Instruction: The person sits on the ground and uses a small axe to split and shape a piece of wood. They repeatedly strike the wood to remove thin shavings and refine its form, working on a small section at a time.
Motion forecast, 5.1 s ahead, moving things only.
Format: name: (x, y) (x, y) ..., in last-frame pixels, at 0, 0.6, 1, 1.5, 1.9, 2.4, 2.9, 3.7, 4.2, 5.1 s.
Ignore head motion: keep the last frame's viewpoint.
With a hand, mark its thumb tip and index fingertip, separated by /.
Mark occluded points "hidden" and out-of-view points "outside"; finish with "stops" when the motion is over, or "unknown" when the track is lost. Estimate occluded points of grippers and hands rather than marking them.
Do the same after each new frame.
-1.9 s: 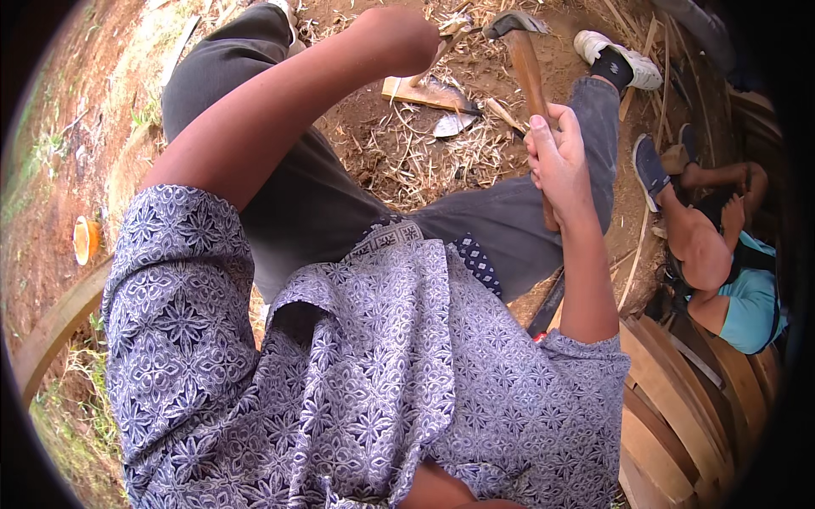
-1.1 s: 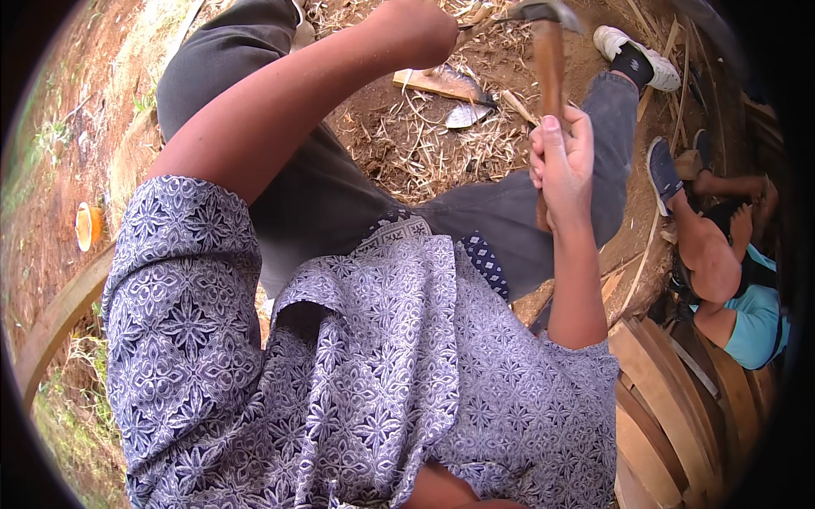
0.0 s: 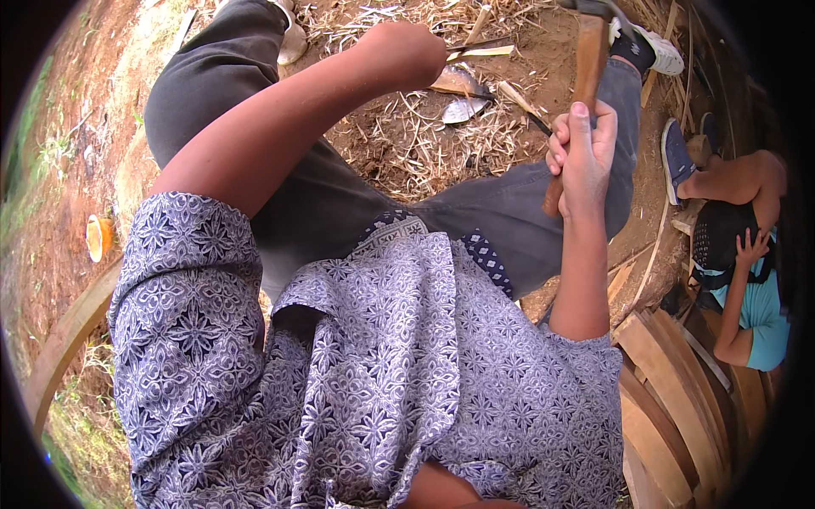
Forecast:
claw hammer with wooden handle: (586, 83) (515, 105) stops
curved knife with wooden handle: (453, 50) (428, 51) (498, 95) (534, 100) (551, 92) (474, 83) (465, 85) (439, 83) (469, 83) (443, 100)
thin wooden stick: (476, 28) (440, 132) (440, 132) (407, 118) (418, 82) (421, 73) (406, 80) (411, 100) (412, 109) (409, 112)
left hand: (421, 64)/(416, 63) (415, 61)/(396, 61) (482, 133)/(494, 107) (428, 145)/(442, 137) (425, 89)/(426, 79) (411, 76)/(410, 61) (385, 78)/(385, 71) (402, 45)/(414, 30) (399, 126)/(401, 95) (392, 141)/(386, 128)
right hand: (572, 104)/(571, 104) (512, 110)/(508, 111) (499, 108)/(473, 110) (539, 95)/(516, 97) (540, 85)/(523, 91) (466, 95)/(467, 90) (456, 101)/(467, 92) (414, 112)/(438, 88) (453, 90)/(464, 90) (452, 108)/(458, 110)

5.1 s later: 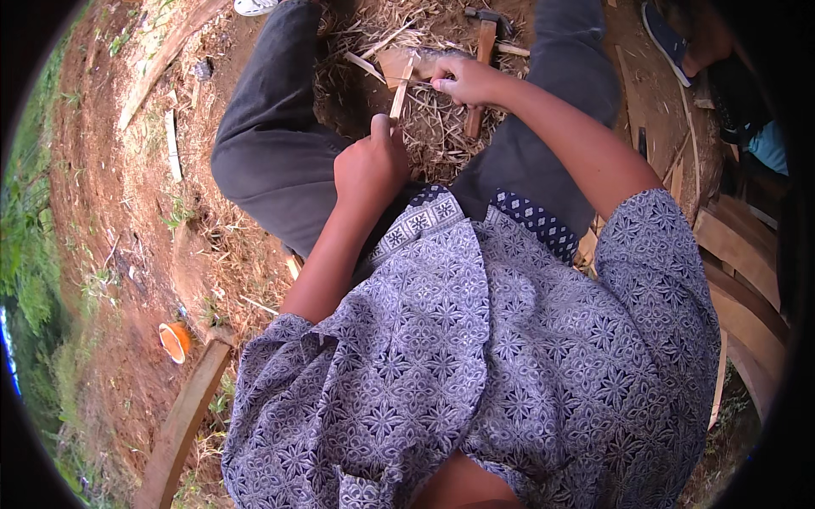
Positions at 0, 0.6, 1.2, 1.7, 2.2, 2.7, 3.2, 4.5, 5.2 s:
curved knife with wooden handle: (423, 80) (427, 90) (431, 83) (395, 55) (455, 18) (434, 26) (444, 49) (408, 69) (396, 82)
thin wooden stick: (399, 102) (402, 109) (377, 65) (377, 47) (367, 54) (368, 53) (375, 77) (388, 53) (387, 47)
left hand: (398, 134)/(387, 126) (396, 144)/(391, 138) (360, 58)/(361, 59) (364, 38)/(344, 38) (356, 51)/(338, 53) (358, 51)/(336, 52) (359, 94)/(359, 68) (382, 61)/(373, 52) (391, 63)/(403, 85)
right hand: (434, 83)/(440, 83) (435, 95)/(441, 92) (435, 97)/(435, 83) (416, 78)/(418, 56) (459, 46)/(462, 25) (441, 51)/(447, 27) (433, 71)/(436, 77) (428, 113)/(416, 70) (401, 106)/(401, 72)

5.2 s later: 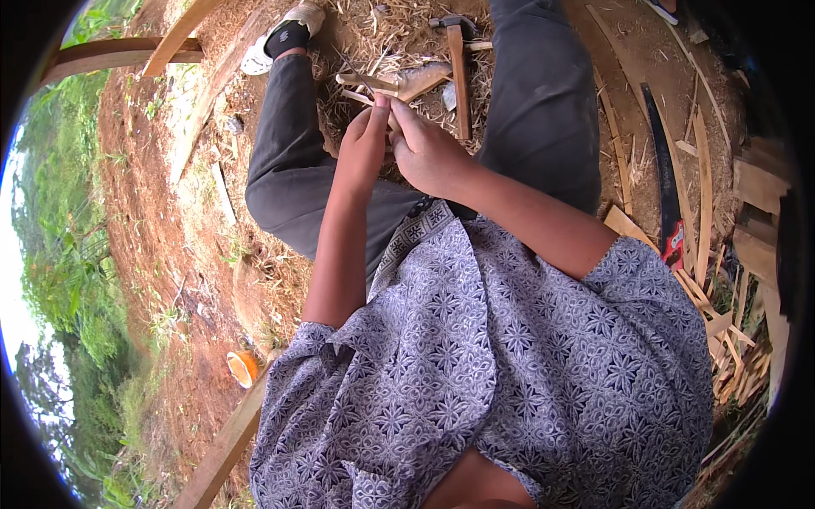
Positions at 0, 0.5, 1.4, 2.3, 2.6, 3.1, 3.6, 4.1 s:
claw hammer with wooden handle: (458, 71) (458, 71) (458, 71) (458, 71) (448, 69) (339, 60) (295, 85) (302, 71)
curved knife with wooden handle: (386, 112) (355, 112) (330, 104) (342, 93) (358, 80) (384, 81) (379, 80) (362, 75)
thin wooden stick: (368, 83) (358, 89) (340, 92) (358, 84) (370, 73) (389, 69) (378, 74) (368, 80)
left hand: (375, 96)/(397, 112) (359, 111)/(380, 134) (330, 120)/(324, 133) (338, 110)/(329, 121) (355, 102)/(345, 110) (375, 103)/(367, 107) (371, 107)/(365, 107) (348, 96)/(344, 101)
right hand: (394, 133)/(388, 101) (418, 86)/(411, 97) (347, 100)/(355, 90) (428, 84)/(444, 67) (442, 73)/(463, 67) (386, 48)/(407, 35) (367, 61)/(393, 39) (349, 52)/(372, 30)

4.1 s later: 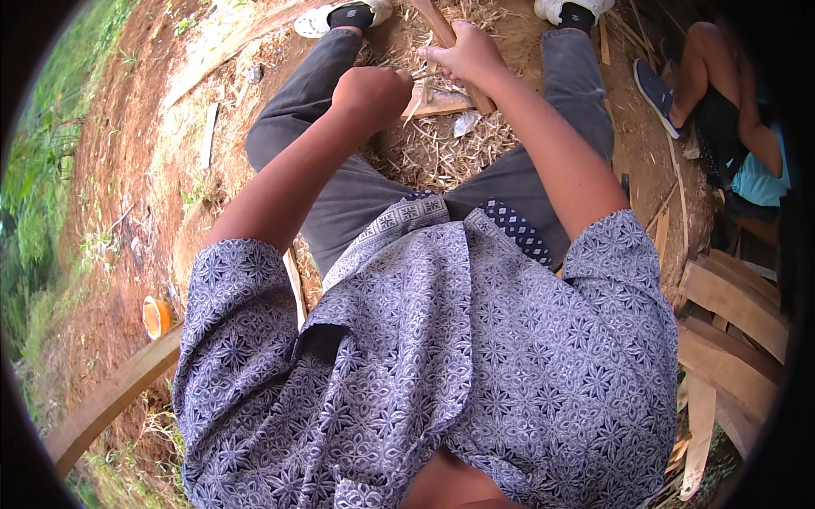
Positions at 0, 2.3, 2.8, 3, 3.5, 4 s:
claw hammer with wooden handle: (448, 38) (488, 65) (483, 60) (487, 66) (483, 51) (471, 67)
thin wooden stick: (419, 84) (430, 75) (432, 74) (436, 72) (428, 71) (428, 72)
left hand: (395, 89)/(388, 92) (407, 77)/(392, 83) (403, 88)/(394, 87) (409, 80)/(397, 84) (399, 82)/(385, 87) (404, 76)/(388, 83)
right hand: (417, 53)/(443, 46) (492, 117)/(499, 88) (493, 109)/(496, 83) (496, 117)/(503, 90) (495, 107)/(499, 78) (480, 115)/(485, 95)

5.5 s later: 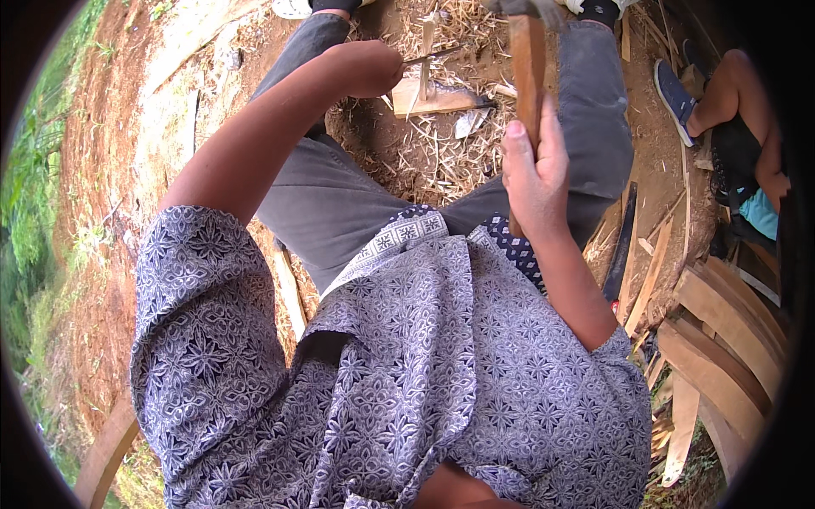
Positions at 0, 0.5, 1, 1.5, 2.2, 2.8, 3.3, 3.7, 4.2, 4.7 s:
claw hammer with wooden handle: (528, 89) (509, 86) (489, 142) (490, 134) (491, 111) (508, 90) (481, 111) (485, 113) (527, 87) (494, 100)
curved knife with wooden handle: (411, 61) (422, 63) (436, 70) (423, 73) (409, 78) (414, 85) (418, 84) (424, 90) (419, 87) (422, 93)
thin wooden stick: (425, 61) (436, 62) (448, 68) (438, 70) (423, 74) (428, 76) (432, 72) (441, 76) (431, 73) (441, 69)
left hand: (397, 72)/(378, 78) (395, 80)/(390, 81) (410, 80)/(403, 85) (406, 88)/(389, 91) (394, 88)/(376, 95) (396, 99)/(383, 103) (396, 96)/(385, 100) (392, 99)/(386, 101) (392, 100)/(389, 101) (401, 109)/(396, 112)
right hand: (505, 128)/(522, 91) (505, 115)/(522, 77) (496, 163)/(506, 130) (492, 158)/(505, 124) (488, 138)/(504, 97) (505, 131)/(522, 81) (493, 129)/(507, 86) (490, 142)/(497, 103) (504, 131)/(522, 92) (497, 135)/(510, 98)

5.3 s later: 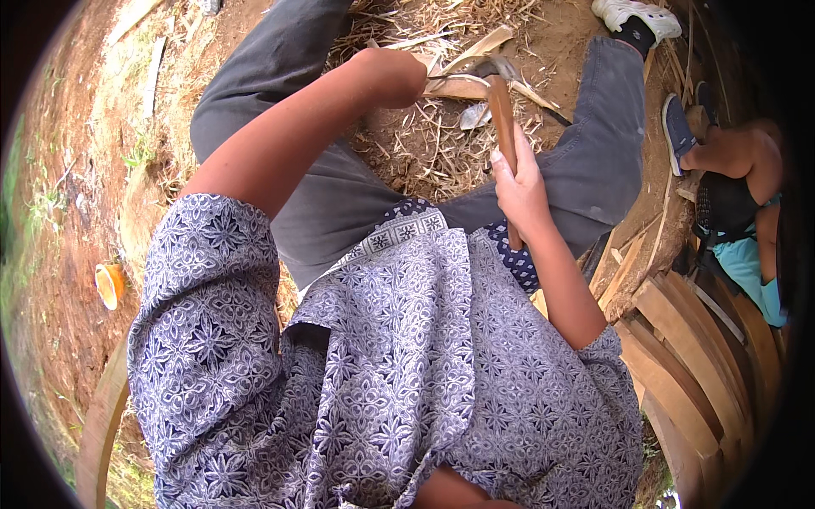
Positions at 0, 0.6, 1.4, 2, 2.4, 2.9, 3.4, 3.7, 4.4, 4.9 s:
claw hammer with wooden handle: (504, 134) (506, 137) (516, 108) stops
curved knife with wooden handle: (436, 78) (449, 106) (465, 142) (476, 118) (479, 129) (450, 108) (455, 103) (459, 111) (466, 109) (467, 113)
thin wooden stick: (471, 55) (369, 116) (353, 85) (396, 86) (420, 98) (436, 109) (445, 109) (435, 113) (424, 96) (417, 86)
left hand: (412, 90)/(400, 92) (386, 129)/(374, 128) (424, 145)/(422, 106) (377, 74)/(382, 63) (400, 123)/(401, 115) (434, 144)/(431, 132) (478, 159)/(483, 154) (476, 150)/(478, 148) (457, 99)/(465, 108) (409, 47)/(390, 45)
right hand: (500, 150)/(518, 119) (490, 163)/(505, 130) (454, 140)/(440, 145) (469, 128)/(459, 129) (479, 149)/(475, 125) (464, 126)/(453, 106) (466, 110)/(471, 109) (473, 117)/(479, 113) (460, 109)/(467, 106) (463, 129)/(465, 104)

